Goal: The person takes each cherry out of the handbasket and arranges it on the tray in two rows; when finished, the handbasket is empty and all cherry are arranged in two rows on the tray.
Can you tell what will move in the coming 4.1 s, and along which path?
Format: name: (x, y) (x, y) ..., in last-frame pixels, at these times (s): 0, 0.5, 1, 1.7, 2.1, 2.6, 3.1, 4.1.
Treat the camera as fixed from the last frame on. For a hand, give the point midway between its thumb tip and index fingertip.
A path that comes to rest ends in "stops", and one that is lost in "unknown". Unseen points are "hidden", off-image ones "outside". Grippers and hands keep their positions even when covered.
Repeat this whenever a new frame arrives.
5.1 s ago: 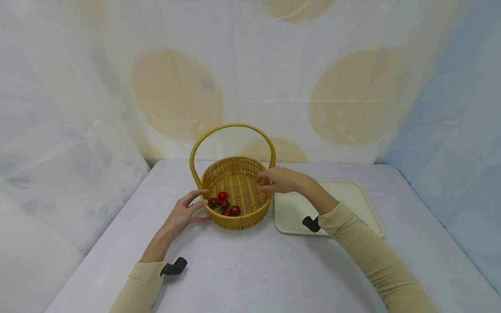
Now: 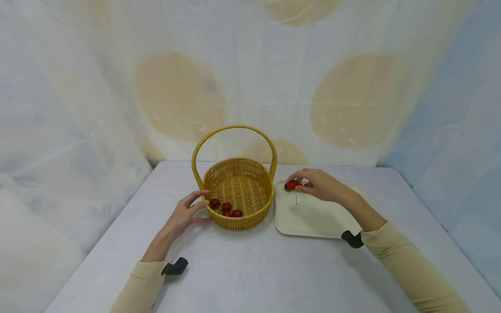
bright red cherry: (293, 184) (313, 181) (320, 184) (317, 188) stops
right hand: (293, 187) (314, 183) (321, 185) (318, 188) (317, 187) (317, 181) (299, 181) (255, 190)

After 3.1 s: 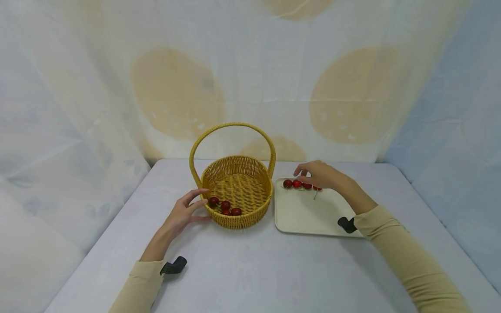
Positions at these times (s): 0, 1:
right hand: (298, 179) (254, 188)

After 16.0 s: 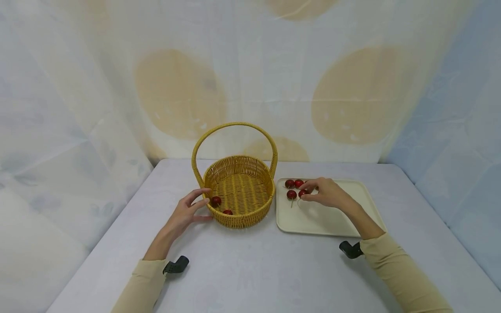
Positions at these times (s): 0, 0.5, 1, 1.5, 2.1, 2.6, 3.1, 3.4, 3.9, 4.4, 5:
right hand: (302, 194) (304, 196) (302, 195) (301, 195) (300, 188) (278, 185) (258, 190) (248, 195) (235, 204) (228, 210) (228, 213)

